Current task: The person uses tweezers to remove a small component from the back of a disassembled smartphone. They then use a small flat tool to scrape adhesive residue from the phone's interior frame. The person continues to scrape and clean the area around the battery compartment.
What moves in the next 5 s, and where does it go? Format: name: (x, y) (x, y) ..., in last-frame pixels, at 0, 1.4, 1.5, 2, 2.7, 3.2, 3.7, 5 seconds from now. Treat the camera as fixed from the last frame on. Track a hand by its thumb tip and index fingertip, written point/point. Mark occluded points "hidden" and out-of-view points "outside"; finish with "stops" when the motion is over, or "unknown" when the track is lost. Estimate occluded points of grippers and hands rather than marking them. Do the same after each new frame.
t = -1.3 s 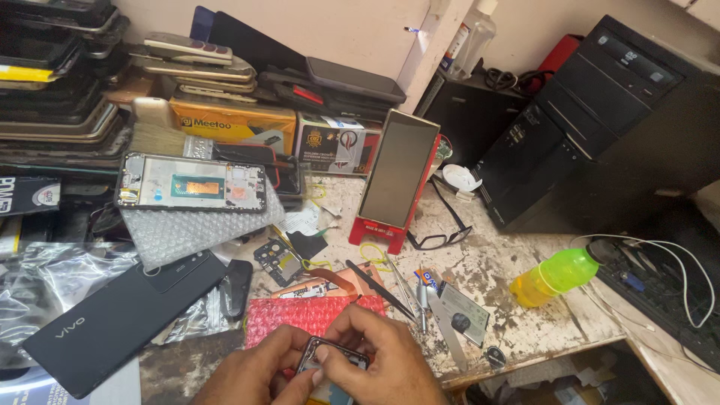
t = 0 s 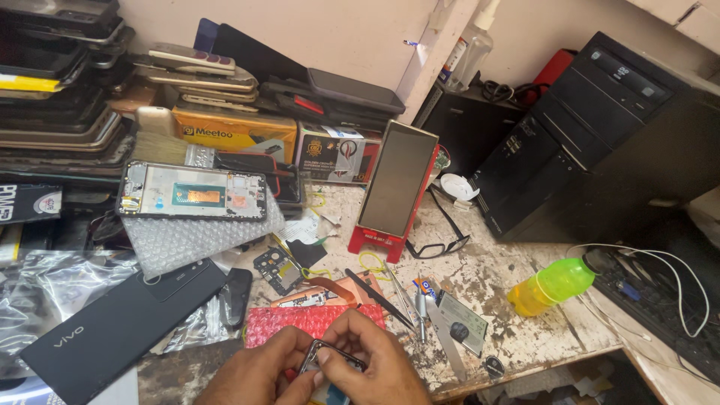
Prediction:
disassembled smartphone with blue and orange interior: (330, 385) (321, 385) (321, 386) (324, 392) (334, 394) (340, 395) (335, 400) (323, 404)
left hand: (320, 378)/(312, 348) (306, 374)/(304, 350) (307, 376)/(307, 353) (294, 375)/(300, 362) (310, 386)/(312, 357) (312, 388)/(315, 372) (301, 400)/(306, 385) (304, 395)/(320, 395)
right hand: (322, 356)/(330, 348) (342, 365)/(334, 350) (342, 369)/(334, 354) (344, 375)/(335, 354) (340, 372)/(339, 352) (334, 378)/(336, 357) (326, 385)/(331, 366) (340, 389)/(330, 366)

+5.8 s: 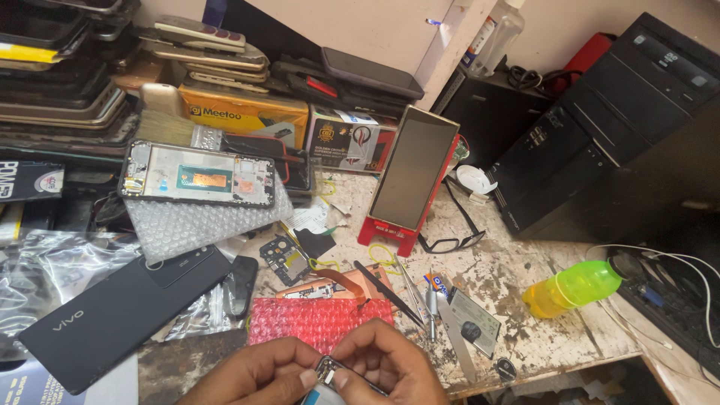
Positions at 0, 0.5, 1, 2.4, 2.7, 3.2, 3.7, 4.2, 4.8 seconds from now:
disassembled smartphone with blue and orange interior: (326, 389) (329, 392) (328, 390) (254, 359) (269, 377) (278, 375) (291, 372) (288, 373) (293, 367)
left hand: (306, 378)/(325, 374) (300, 381)/(323, 374) (309, 381)/(317, 351) (222, 319)/(264, 317) outside/(259, 325) (297, 394)/(279, 332) (279, 353)/(297, 314) (294, 386)/(291, 339) (287, 343)/(303, 307)
right hand: (341, 377)/(343, 354) (340, 377)/(336, 346) (337, 367)/(333, 342) outside/(350, 399) outside/(332, 393) outside/(331, 388) (348, 403)/(322, 403) (336, 402)/(328, 400) (327, 362)/(304, 368)

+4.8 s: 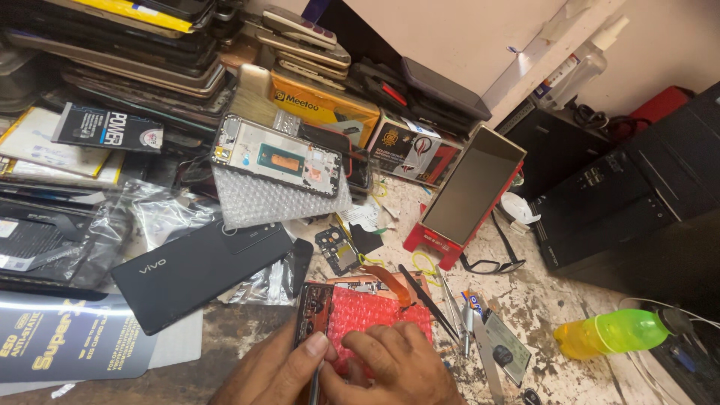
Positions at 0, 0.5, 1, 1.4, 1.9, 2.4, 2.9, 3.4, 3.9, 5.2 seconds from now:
disassembled smartphone with blue and orange interior: (311, 358) (310, 359) (304, 356) (300, 350) (303, 358) (303, 360) (303, 365) (301, 368) (287, 349) (316, 312)
left hand: (311, 333)/(327, 301) (313, 335)/(325, 299) (294, 336)/(313, 304) (294, 367)/(291, 324) (310, 384)/(302, 324) (305, 382)/(302, 319) (302, 386)/(305, 316) (322, 400)/(314, 308) (270, 352)/(282, 316) (244, 309)/(248, 300)
right hand: (346, 359)/(326, 361) (351, 358)/(327, 349) (351, 369)/(333, 347) (345, 361)/(324, 336) (351, 363)/(325, 347) (351, 379)/(325, 368) (348, 386)/(321, 394) outside/(326, 400) (338, 404)/(326, 384) (344, 329)/(342, 310)

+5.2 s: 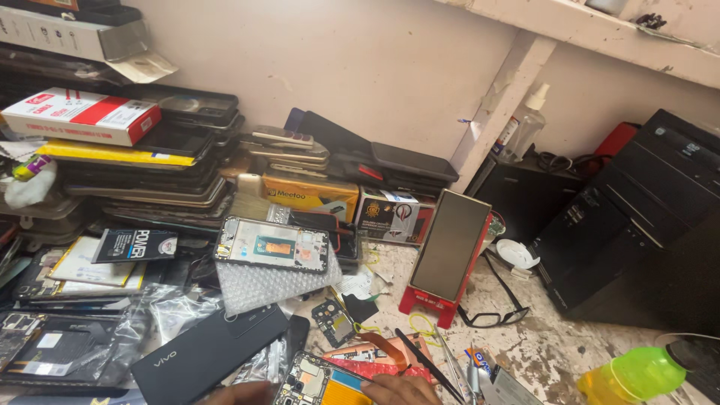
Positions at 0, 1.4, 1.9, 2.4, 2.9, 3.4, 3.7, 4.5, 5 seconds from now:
disassembled smartphone with blue and orange interior: (332, 389) (347, 402) stops
gray phone frame with black rim: (272, 246) (249, 205) (304, 380) outside outside outside outside outside outside
black tweezers: (429, 364) (429, 364) (429, 364) (429, 364) (429, 364) (429, 364) (429, 364) (432, 341) (460, 369)
left hand: (268, 396)/(273, 386) (188, 219)/(190, 213) (221, 400)/(208, 390) outside outside outside outside outside/(311, 400) outside/(313, 397)

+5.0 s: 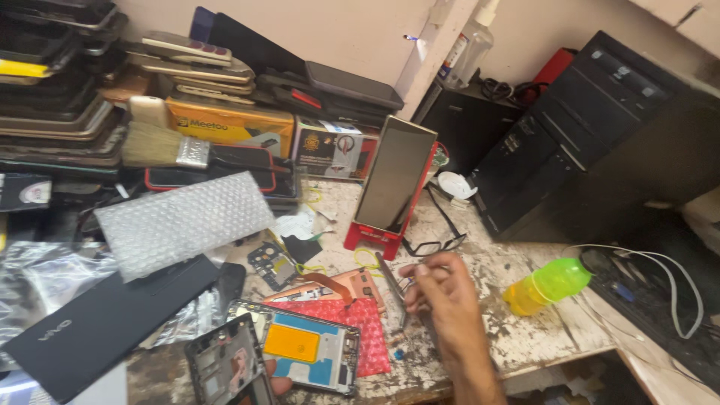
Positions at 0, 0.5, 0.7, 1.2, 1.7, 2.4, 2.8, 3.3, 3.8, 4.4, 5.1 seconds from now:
gray phone frame with black rim: (231, 373) (257, 385) (262, 385) (269, 386) (272, 387) (269, 387) (271, 387) hidden hidden hidden hidden
black tweezers: (403, 295) (401, 390) (367, 394) (344, 397) (367, 355) (366, 371) (361, 355) (368, 375) (366, 385) (365, 375) (359, 371)
left hand: (254, 356)/(263, 336) (249, 386)/(281, 363) (258, 392)/(284, 362) (266, 398)/(286, 362) (270, 402)/(288, 363) (265, 392)/(286, 359) (267, 384)/(287, 355) unknown
right hand: (420, 271)/(424, 265) (349, 382)/(365, 365) (328, 392)/(341, 373) (322, 386)/(337, 376) (334, 370)/(349, 354) (330, 376)/(344, 360) (334, 370)/(349, 354) (336, 386)/(350, 369) (330, 385)/(336, 371) stops

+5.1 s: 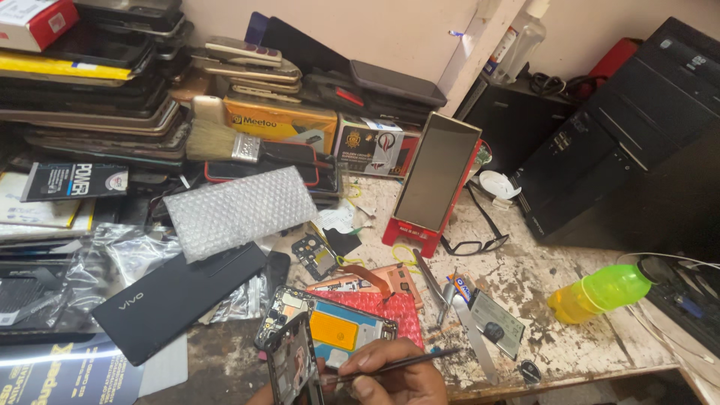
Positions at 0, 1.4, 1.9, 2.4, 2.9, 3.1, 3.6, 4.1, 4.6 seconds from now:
gray phone frame with black rim: hidden hidden hidden hidden hidden hidden (306, 380) (320, 380) (328, 379)
black tweezers: (394, 366) (429, 384) hidden hidden hidden hidden hidden hidden hidden
right hand: (360, 375)/(368, 364) (391, 399)/(385, 393) outside/(339, 400) outside/(334, 399) outside (326, 402)/(341, 402) outside outside outside

